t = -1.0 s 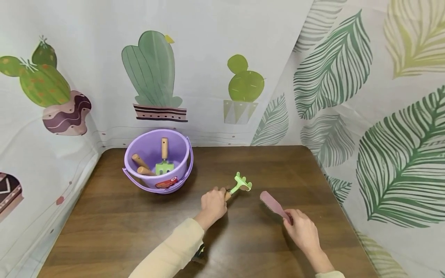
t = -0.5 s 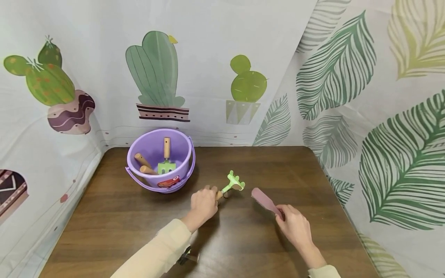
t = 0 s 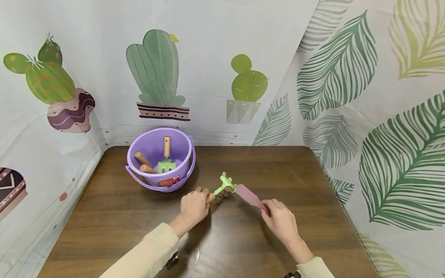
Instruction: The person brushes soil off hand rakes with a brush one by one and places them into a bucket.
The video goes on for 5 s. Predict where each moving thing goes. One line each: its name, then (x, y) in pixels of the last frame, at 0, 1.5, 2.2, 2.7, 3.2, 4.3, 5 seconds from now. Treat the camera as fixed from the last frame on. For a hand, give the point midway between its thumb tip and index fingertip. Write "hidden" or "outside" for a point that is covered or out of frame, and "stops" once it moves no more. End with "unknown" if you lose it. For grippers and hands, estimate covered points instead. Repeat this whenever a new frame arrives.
green hand rake with wooden handle: (218, 192) (210, 195) (208, 192) stops
pink cleaning brush: (254, 201) (229, 193) (229, 194) (231, 196) (233, 198) (227, 193) (230, 195)
left hand: (207, 203) (201, 207) (199, 203) stops
right hand: (265, 208) (238, 200) (239, 202) (240, 204) (243, 206) (237, 202) (241, 205)

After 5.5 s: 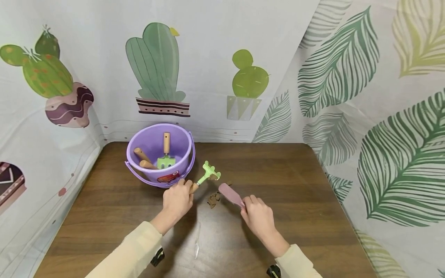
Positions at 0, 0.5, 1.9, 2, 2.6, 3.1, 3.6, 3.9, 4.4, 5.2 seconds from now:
green hand rake with wooden handle: (201, 181) (207, 186) (205, 183) (205, 184) (210, 189) (208, 186) (206, 184) (205, 185) (203, 185) (204, 191)
pink cleaning brush: (235, 198) (229, 190) (234, 196) (233, 195) (227, 188) (229, 191) (232, 196) (236, 199) (238, 197) (242, 193)
left hand: (191, 192) (196, 198) (196, 195) (196, 195) (201, 199) (199, 197) (196, 196) (196, 196) (194, 198) (194, 205)
right hand: (246, 206) (240, 198) (244, 205) (244, 204) (237, 197) (239, 201) (243, 206) (247, 209) (249, 207) (252, 203)

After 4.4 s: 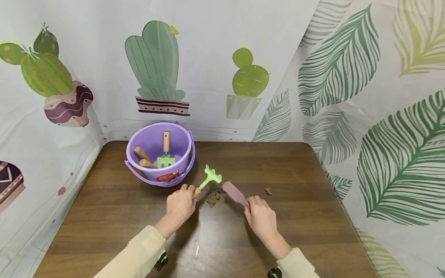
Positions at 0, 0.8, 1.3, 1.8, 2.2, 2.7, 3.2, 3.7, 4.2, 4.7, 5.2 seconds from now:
green hand rake with wooden handle: (203, 185) (204, 190) (205, 194) (206, 193) (206, 193) (207, 192) (207, 191) (208, 192) (209, 196) stops
pink cleaning brush: (238, 196) (242, 192) (242, 192) stops
left hand: (194, 197) (194, 204) (194, 206) (197, 204) (200, 204) (200, 203) (201, 203) (204, 206) stops

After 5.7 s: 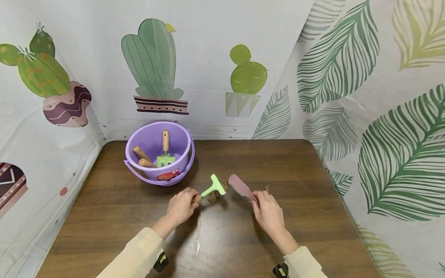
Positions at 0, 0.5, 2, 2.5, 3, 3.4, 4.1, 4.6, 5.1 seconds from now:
green hand rake with wooden handle: (206, 192) (206, 194) (204, 191) (202, 191) (201, 190) (204, 193) (203, 191) (200, 190) (199, 184)
pink cleaning brush: (244, 189) (241, 189) (235, 190) (239, 192) (242, 191) (233, 189) (242, 192) (248, 193) (253, 192)
left hand: (199, 201) (199, 199) (197, 199) (197, 199) (196, 199) (199, 202) (197, 200) (193, 198) (191, 191)
right hand: (255, 199) (251, 198) (247, 198) (250, 200) (253, 199) (245, 196) (254, 201) (260, 201) (263, 200)

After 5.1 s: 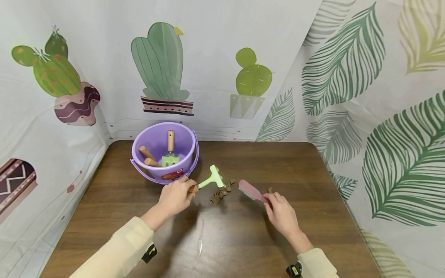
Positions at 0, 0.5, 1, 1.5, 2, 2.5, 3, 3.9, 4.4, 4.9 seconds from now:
green hand rake with wooden handle: (203, 184) (202, 182) (195, 174) (178, 161) (171, 151) (165, 144) (160, 138) (161, 141) (158, 155) (156, 153)
pink cleaning brush: (256, 193) (259, 193) (262, 194) (263, 194) (264, 196) stops
left hand: (195, 191) (193, 187) (184, 180) (168, 167) (161, 156) (157, 150) (153, 143) (153, 144) (151, 145) (155, 151)
right hand: (267, 201) (269, 202) (273, 202) (274, 203) (275, 205) (275, 206) (274, 206) (276, 209) stops

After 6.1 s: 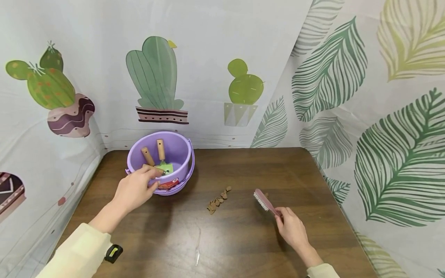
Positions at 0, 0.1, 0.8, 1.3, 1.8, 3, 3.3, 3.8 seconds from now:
pink cleaning brush: (268, 203) (268, 203) (274, 203) (276, 205) (281, 205) stops
left hand: (160, 181) (160, 185) (160, 200) (162, 205) (164, 210) (170, 224) stops
right hand: (278, 215) (279, 215) (283, 216) (286, 216) (291, 215) stops

